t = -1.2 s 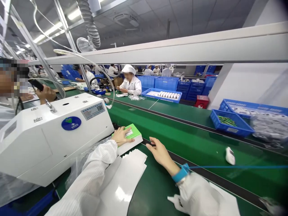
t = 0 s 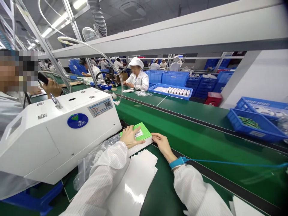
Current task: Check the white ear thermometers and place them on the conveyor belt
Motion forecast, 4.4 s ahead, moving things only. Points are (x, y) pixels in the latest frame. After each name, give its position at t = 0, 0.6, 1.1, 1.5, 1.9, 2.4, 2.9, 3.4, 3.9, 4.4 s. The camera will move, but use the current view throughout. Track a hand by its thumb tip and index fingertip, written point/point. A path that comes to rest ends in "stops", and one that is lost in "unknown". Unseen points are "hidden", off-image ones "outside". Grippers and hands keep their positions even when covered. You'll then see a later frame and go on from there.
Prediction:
right hand: (150, 134)/(150, 134) (150, 135)/(152, 138) (152, 138)/(151, 139) (151, 136)/(153, 139) (151, 137)/(152, 140) (165, 129)/(165, 129) (151, 137)/(152, 138) (151, 138)/(153, 138) (153, 134)/(153, 135) (151, 135)/(150, 138)

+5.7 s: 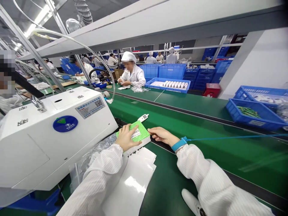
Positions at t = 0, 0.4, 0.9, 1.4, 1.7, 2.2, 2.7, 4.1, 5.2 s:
left hand: (140, 141)/(138, 126) (140, 141)/(138, 125) (142, 139)/(137, 124) (142, 139)/(138, 124) (144, 135)/(138, 123) (145, 136)/(138, 124) outside (133, 132)/(130, 125) unknown
right hand: (147, 130)/(146, 132) (149, 132)/(149, 133) (147, 136)/(147, 134) (145, 138)/(147, 137) (131, 150)/(133, 149) (148, 134)/(149, 132) (151, 136)/(151, 138) (131, 145)/(131, 147) unknown

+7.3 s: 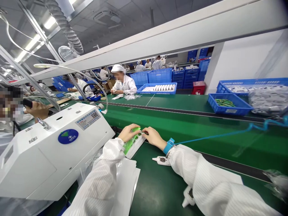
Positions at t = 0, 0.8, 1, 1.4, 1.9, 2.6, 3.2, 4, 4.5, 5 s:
white ear thermometer: (189, 196) (189, 196) (189, 196) (206, 195) (210, 196) (227, 210) outside stops
left hand: (141, 130)/(141, 128) (144, 134)/(144, 130) (155, 149)/(157, 140) (192, 201)/(193, 192) (206, 179)/(197, 179) outside/(202, 172) outside/(204, 179) outside/(203, 181) outside/(203, 181) outside/(203, 181)
right hand: (141, 135)/(142, 133) (151, 133)/(152, 134) (175, 141)/(174, 146) (215, 183)/(210, 181) (213, 190)/(208, 191) (236, 211)/(230, 208) outside outside outside outside

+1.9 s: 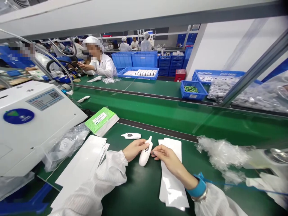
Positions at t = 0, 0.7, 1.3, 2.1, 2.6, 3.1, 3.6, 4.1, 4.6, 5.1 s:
white ear thermometer: (145, 152) (145, 156) (143, 160) (142, 160) (143, 160) (143, 160) (145, 162) stops
left hand: (152, 144)/(149, 146) (160, 163)/(149, 140) (158, 172)/(148, 144) (157, 173)/(147, 145) (158, 174)/(147, 145) (157, 175)/(147, 145) (157, 176)/(148, 146) stops
right hand: (153, 150)/(153, 152) (157, 158)/(155, 157) (149, 165)/(149, 163) (156, 167)/(147, 165) (156, 169)/(146, 164) (155, 168)/(148, 167) (157, 166)/(150, 165) (152, 164)/(149, 162) (156, 163)/(151, 161) (156, 166)/(152, 166)

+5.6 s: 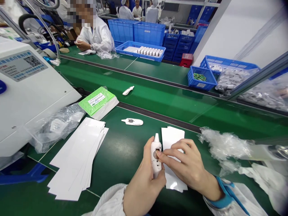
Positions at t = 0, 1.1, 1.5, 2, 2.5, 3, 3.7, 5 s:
white ear thermometer: (156, 156) (155, 151) (177, 107) (202, 103) stops
white ear thermometer: (128, 91) (128, 91) (128, 91) (128, 91) (126, 119) (162, 147) (185, 190) (185, 147)
left hand: (165, 166)/(155, 138) (157, 147)/(154, 135) (162, 141)/(152, 126) (147, 140)/(147, 138) (128, 128)/(126, 120) (164, 144)/(160, 131) (183, 164)/(169, 137) (179, 147)/(171, 139)
right hand: (167, 155)/(158, 156) (158, 150)/(154, 147) (175, 102)/(174, 104) (165, 93)/(167, 92) (131, 122)/(130, 122) (161, 133)/(158, 137) (248, 139)/(244, 142) (179, 160)/(179, 160)

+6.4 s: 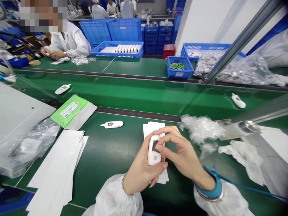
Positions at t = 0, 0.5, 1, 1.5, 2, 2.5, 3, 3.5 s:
white ear thermometer: (112, 124) (112, 124) (112, 124) (112, 124) (112, 124) (116, 126) (115, 135) (135, 142)
white ear thermometer: (155, 150) (156, 151) (156, 156) (157, 155) (151, 104) (159, 101) (180, 92) (180, 92)
left hand: (169, 161)/(159, 134) (171, 161)/(162, 133) (161, 149)/(159, 132) (157, 141)/(162, 131) (139, 123)/(131, 113) (107, 125)/(99, 124) (116, 125)/(122, 121) (135, 147)/(133, 115)
right hand: (157, 145)/(160, 151) (159, 144)/(161, 149) (161, 139)/(166, 135) (158, 133)/(155, 129) (153, 96)/(149, 102) (165, 89)/(169, 85) (124, 122)/(124, 118) (134, 136)/(139, 138)

